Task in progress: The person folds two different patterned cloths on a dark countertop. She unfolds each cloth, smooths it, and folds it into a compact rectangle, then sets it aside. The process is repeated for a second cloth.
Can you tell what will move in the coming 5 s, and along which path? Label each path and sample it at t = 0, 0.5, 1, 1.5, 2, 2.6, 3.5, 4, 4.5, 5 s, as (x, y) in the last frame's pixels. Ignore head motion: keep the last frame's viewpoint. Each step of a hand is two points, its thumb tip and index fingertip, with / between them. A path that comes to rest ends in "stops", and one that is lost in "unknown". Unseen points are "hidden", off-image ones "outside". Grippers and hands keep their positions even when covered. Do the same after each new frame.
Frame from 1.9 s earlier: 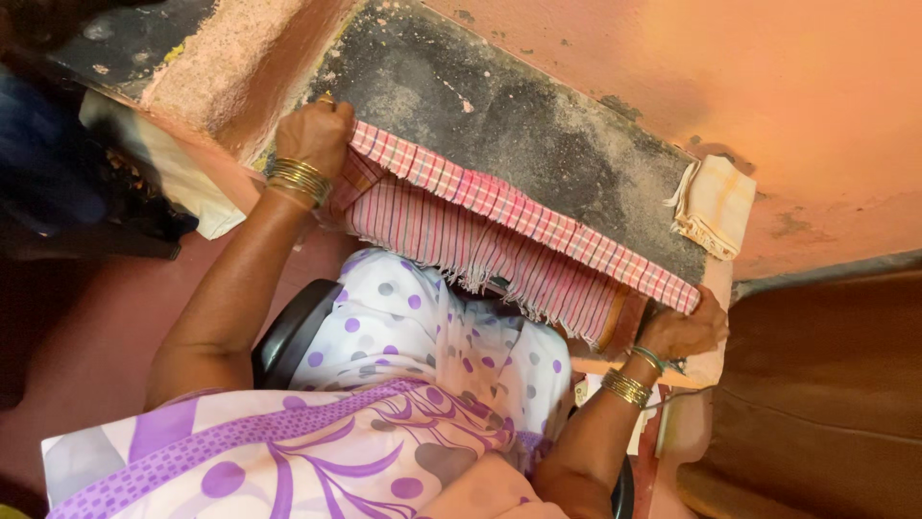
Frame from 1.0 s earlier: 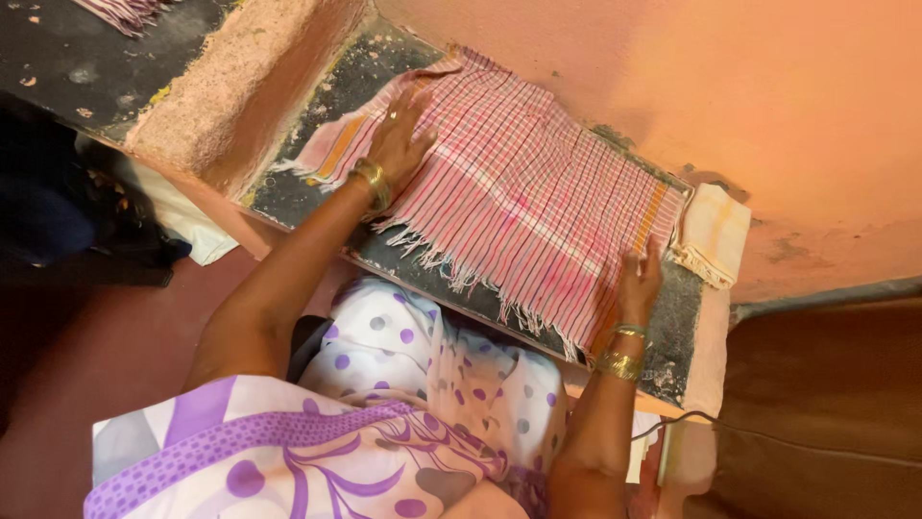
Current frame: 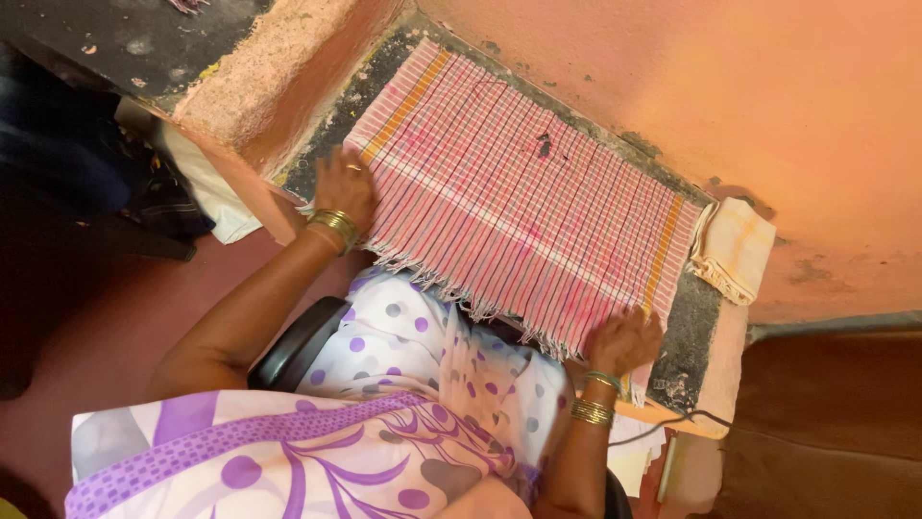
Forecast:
left hand: (372, 198)/(364, 175) (409, 186)/(405, 157) (386, 185)/(353, 151) (457, 225)/(458, 193) (402, 163)/(390, 131) (429, 149)/(432, 120) (434, 136)/(422, 108) (426, 157)/(411, 125) (437, 228)/(437, 196) (339, 217)/(311, 192)
right hand: (616, 315)/(633, 306) (571, 291)/(595, 276) (642, 318)/(668, 314) (466, 254)/(482, 228) (627, 274)/(651, 267) (621, 251)/(637, 244) (645, 240)/(656, 230) (644, 345)/(661, 339) (604, 319)/(625, 307) (650, 373)/(676, 379)

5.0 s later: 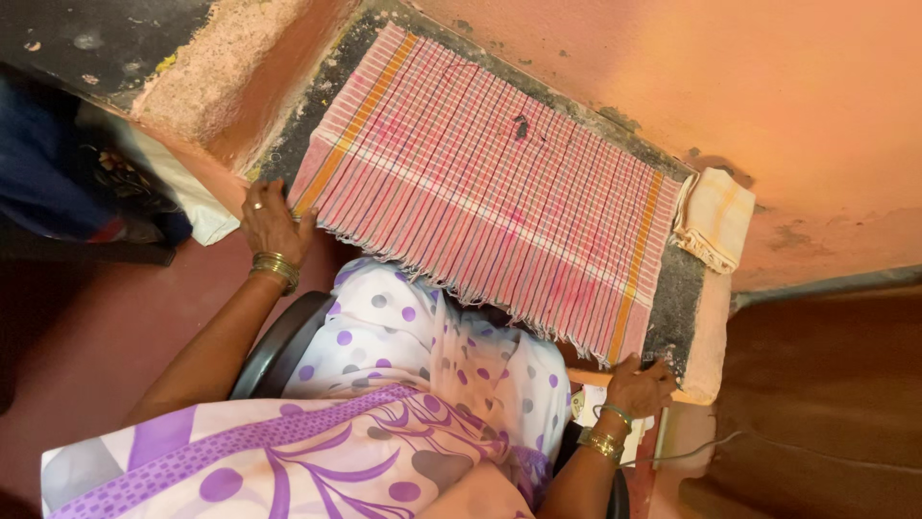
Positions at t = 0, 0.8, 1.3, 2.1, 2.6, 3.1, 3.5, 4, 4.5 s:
pink checked cloth with fringe: (483, 195) (477, 194) (469, 224) (478, 198) (470, 192) (469, 202) (467, 212) (498, 258) (527, 155)
left hand: (314, 208)/(283, 183) (289, 184)/(272, 162) (250, 164)/(263, 157) (438, 175)/(437, 141) (307, 177)/(275, 151) (294, 153)/(280, 154) (292, 150)/(284, 159) (280, 60)/(274, 67) (322, 57)/(314, 44)
right hand: (635, 351)/(661, 356) (655, 363)/(663, 348) (687, 349)/(698, 343) (557, 225)/(575, 206) (631, 290)/(656, 292) (659, 310)/(665, 309) (651, 321)/(654, 323) (774, 322)/(783, 317) (744, 312)/(755, 312)

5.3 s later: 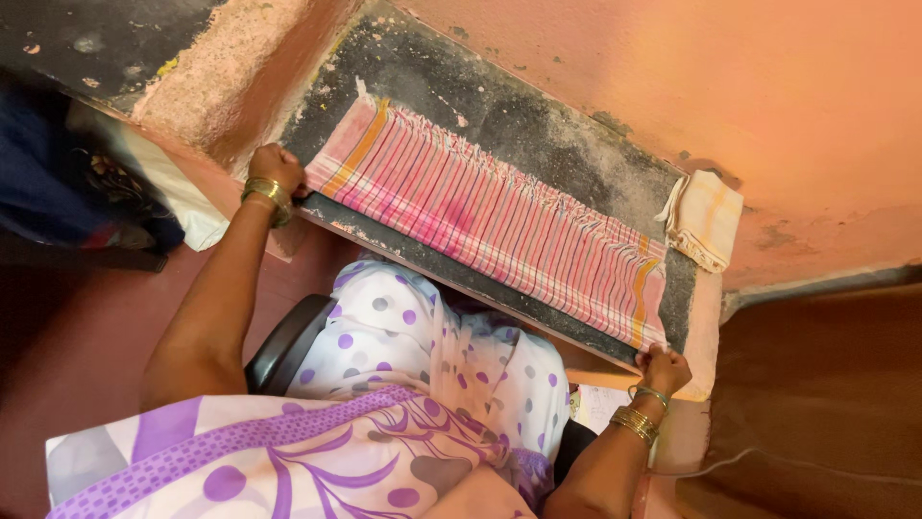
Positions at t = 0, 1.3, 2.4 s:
pink checked cloth with fringe: (490, 219) (476, 246) (477, 237)
left hand: (301, 168)/(296, 164) (289, 161)/(286, 160) (444, 216)/(453, 184)
right hand: (656, 338)/(662, 347) (682, 345)/(684, 345) (554, 259)/(568, 247)

